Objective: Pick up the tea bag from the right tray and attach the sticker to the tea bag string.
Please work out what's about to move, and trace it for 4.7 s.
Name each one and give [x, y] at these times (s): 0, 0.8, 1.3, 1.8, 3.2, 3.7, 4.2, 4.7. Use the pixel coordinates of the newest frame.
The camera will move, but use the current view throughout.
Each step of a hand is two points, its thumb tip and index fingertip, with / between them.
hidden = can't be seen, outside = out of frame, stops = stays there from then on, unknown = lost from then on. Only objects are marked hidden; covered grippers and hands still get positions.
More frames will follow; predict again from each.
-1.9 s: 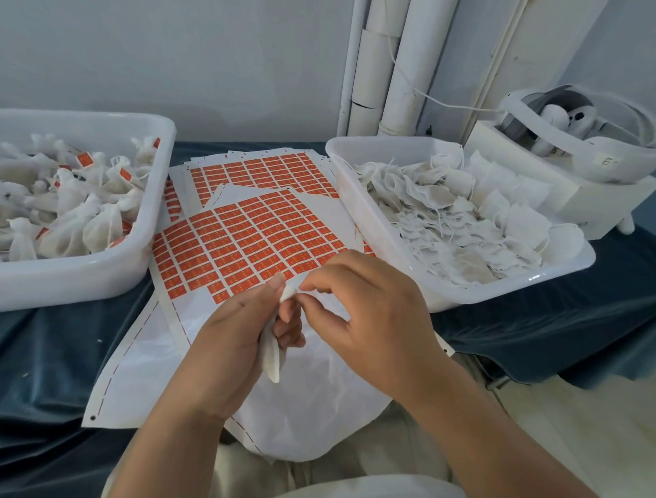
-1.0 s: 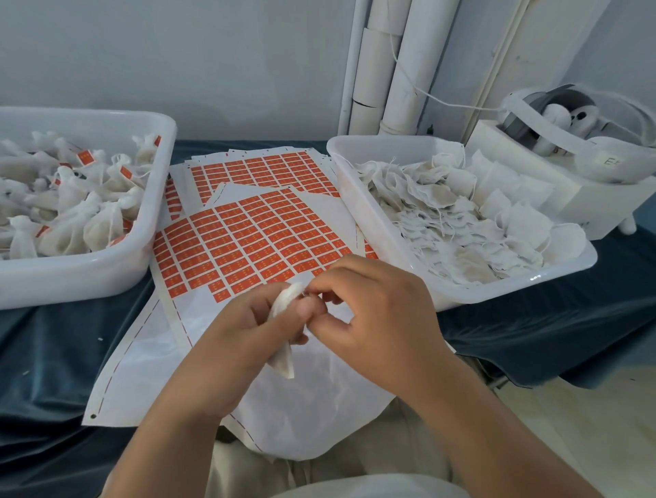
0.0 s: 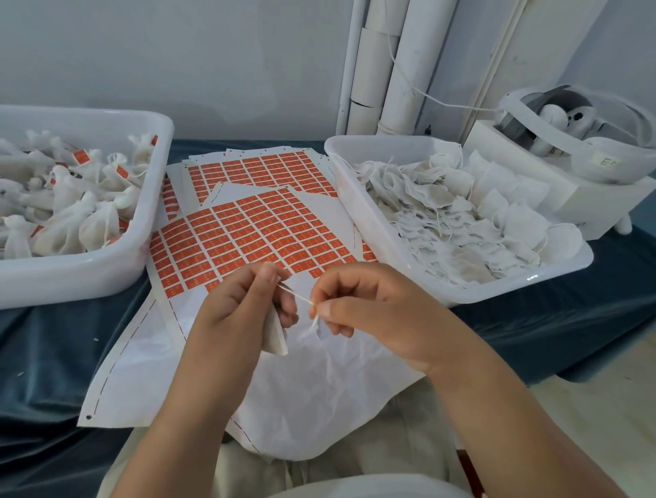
white tea bag: [274, 331] [282, 335] [285, 333] [338, 327] hidden hidden hidden hidden
sheet of orange stickers: [275, 300] [275, 300] [275, 300] [275, 300] [277, 302] [279, 308] [286, 316] [289, 324]
left hand: [264, 265]/[295, 288] [293, 275]/[309, 291] [299, 275]/[311, 290] [317, 297]/[331, 311] [252, 295]/[260, 265] [254, 291]/[259, 260] [250, 285]/[252, 293] [254, 285]/[240, 319]
right hand: [321, 309]/[311, 315] [332, 270]/[352, 286] [339, 262]/[358, 277] [352, 243]/[369, 261] [285, 276]/[314, 301] [285, 277]/[304, 304] [269, 268]/[280, 271] [273, 271]/[284, 284]

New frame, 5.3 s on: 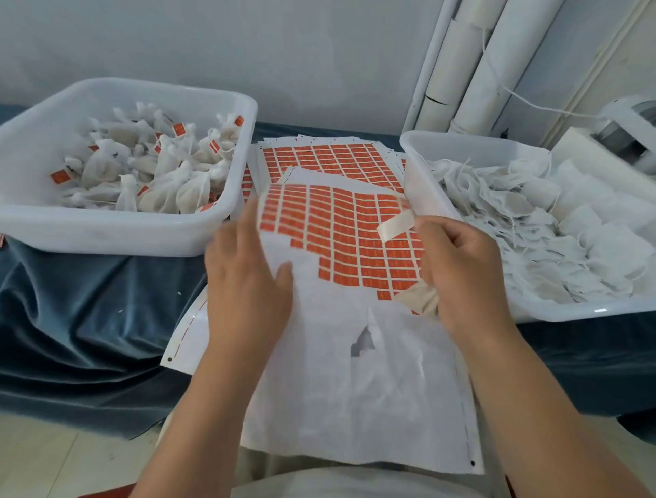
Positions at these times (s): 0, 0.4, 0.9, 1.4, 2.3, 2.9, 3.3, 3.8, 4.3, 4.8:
white tea bag: [418, 299] [387, 323] [391, 319] [355, 341] [347, 344] [333, 347] [328, 351] [331, 353] [335, 337] [292, 294]
small orange sticker: [396, 226] [369, 242] [350, 254] [376, 278] [373, 283] [372, 282] [374, 289] [381, 300] [374, 265] [371, 269]
left hand: [290, 258]/[254, 203] [369, 248]/[380, 249] [341, 254]/[345, 269] [371, 275]/[384, 278] [359, 267]/[368, 294] [363, 264]/[378, 294] [372, 269]/[370, 299] [378, 283]/[385, 297] [359, 258]/[375, 265] [361, 261]/[368, 264]
right hand: [420, 220]/[401, 236] [395, 236]/[379, 258] [391, 266]/[369, 236] [385, 247]/[360, 237] [384, 252]/[364, 246] [389, 253]/[365, 243] [387, 254]/[364, 246] [386, 256]/[363, 249] [367, 268]/[363, 275] [368, 267]/[360, 274]

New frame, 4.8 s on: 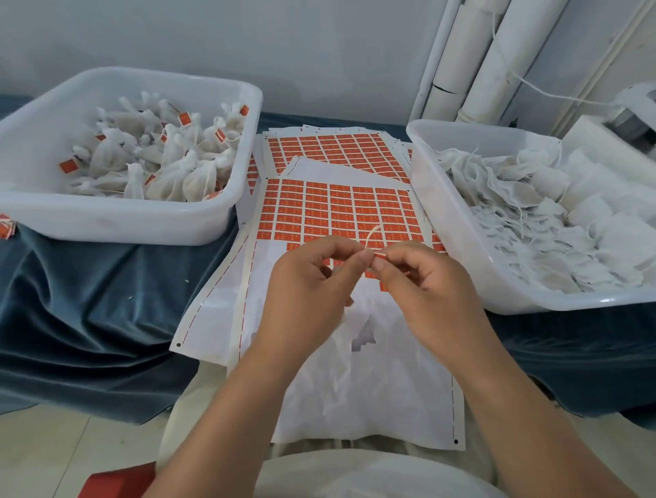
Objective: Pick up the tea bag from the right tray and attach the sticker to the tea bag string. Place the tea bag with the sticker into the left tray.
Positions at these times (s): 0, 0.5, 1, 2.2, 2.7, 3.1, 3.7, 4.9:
white tea bag: [299, 280] [252, 231] hidden [126, 183] stops
white tea bag: hidden hidden hidden [513, 175] [373, 282] [356, 282] [367, 305] [425, 311]
small orange sticker: [377, 257] [268, 147] hidden [136, 187] stops
left hand: [367, 248]/[374, 251] [259, 137]/[268, 150] [156, 122]/[170, 134] [407, 260]/[411, 258] [382, 248]/[389, 257] [363, 249]/[368, 263] [378, 254]/[384, 286] [305, 250]/[296, 247]
right hand: [374, 255]/[365, 262] [379, 266]/[372, 278] [394, 265]/[380, 285] [552, 142]/[540, 130] [388, 257]/[386, 246] [396, 273]/[391, 287] [430, 244]/[456, 269] [420, 240]/[413, 258]

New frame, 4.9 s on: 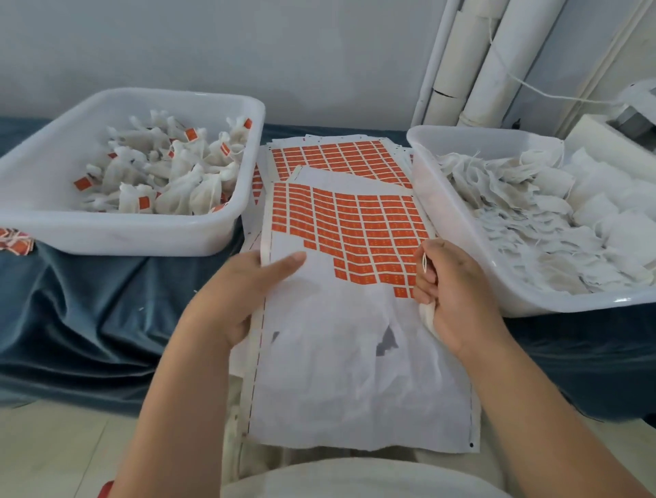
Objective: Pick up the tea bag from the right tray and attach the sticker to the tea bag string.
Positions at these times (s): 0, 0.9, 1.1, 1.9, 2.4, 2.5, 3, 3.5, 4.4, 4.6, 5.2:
white tea bag: [428, 316] [392, 317] [392, 303] [371, 309] [363, 308] [366, 303] [363, 281] [362, 300] [358, 335] [352, 337] [350, 338]
left hand: [308, 258]/[300, 256] [340, 252]/[296, 206] [422, 301]/[418, 290] [385, 277]/[395, 302] [380, 263]/[400, 263] [380, 262]/[398, 263] [375, 251]/[388, 262] [389, 318]/[402, 340] [377, 279]/[407, 312] [376, 282]/[392, 322] [378, 280]/[375, 316]
right hand: [422, 245]/[415, 263] [404, 241]/[380, 229] [413, 237]/[389, 218] [431, 239]/[435, 231] [381, 279]/[372, 290] [383, 284]/[370, 290] [383, 274]/[383, 280] [386, 314]/[400, 320] [397, 291]/[392, 293] [396, 286]/[391, 294] [386, 290]/[389, 297]

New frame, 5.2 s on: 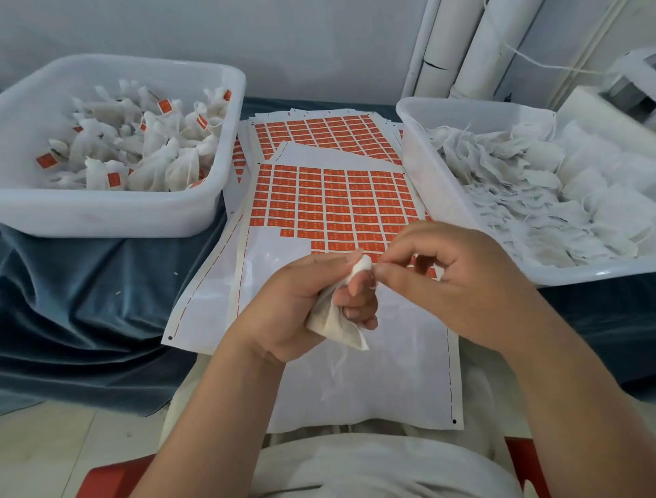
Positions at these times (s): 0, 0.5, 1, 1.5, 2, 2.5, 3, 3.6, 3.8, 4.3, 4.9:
white tea bag: [336, 316] [333, 307] [360, 296] [374, 268] [361, 305] [350, 281] [365, 314] [400, 301] [427, 309] [427, 364] [407, 344]
left hand: [366, 256]/[362, 293] [356, 249]/[361, 289] [375, 244]/[382, 272] [374, 241]/[377, 263] [364, 231]/[379, 266] [357, 221]/[369, 245] [377, 247]/[392, 289] [401, 265]/[411, 297] [324, 245]/[320, 242] [310, 248]/[290, 230] [316, 250]/[315, 235]
right hand: [373, 266]/[376, 273] [376, 254]/[374, 253] [403, 260]/[399, 271] [397, 268]/[389, 277] [406, 260]/[398, 274] [407, 237]/[412, 240] [441, 204]/[443, 206] [465, 189]/[469, 192] [422, 211]/[406, 227] [342, 264]/[349, 242] [328, 257]/[336, 257]

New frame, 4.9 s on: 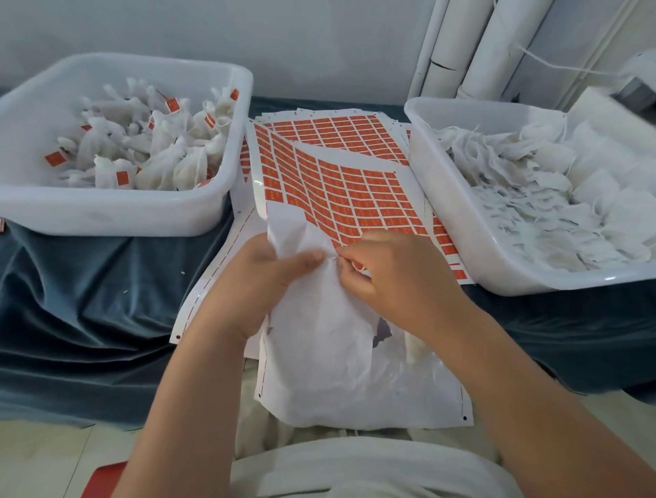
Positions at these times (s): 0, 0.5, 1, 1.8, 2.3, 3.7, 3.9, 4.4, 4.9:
white tea bag: [416, 347] [423, 316] [396, 327] [374, 348] hidden [346, 346] [345, 344] [346, 351] [349, 345]
small orange sticker: [342, 252] [394, 217] [388, 228] [393, 256] [397, 258] [388, 254] [389, 257] [394, 267] [391, 267]
left hand: [325, 251]/[324, 236] [309, 242]/[244, 183] [372, 223]/[385, 222] [393, 249]/[397, 265] [383, 250]/[394, 262] [388, 258]/[389, 274] [381, 268]/[392, 275] [391, 256]/[389, 280] [392, 258]/[391, 274]
right hand: [337, 259]/[344, 259] [415, 210]/[398, 215] [409, 223]/[386, 224] [412, 219]/[392, 199] [413, 217]/[393, 198] [408, 223]/[394, 211] [408, 224]/[399, 212] [405, 225]/[392, 215] [404, 215]/[395, 193]

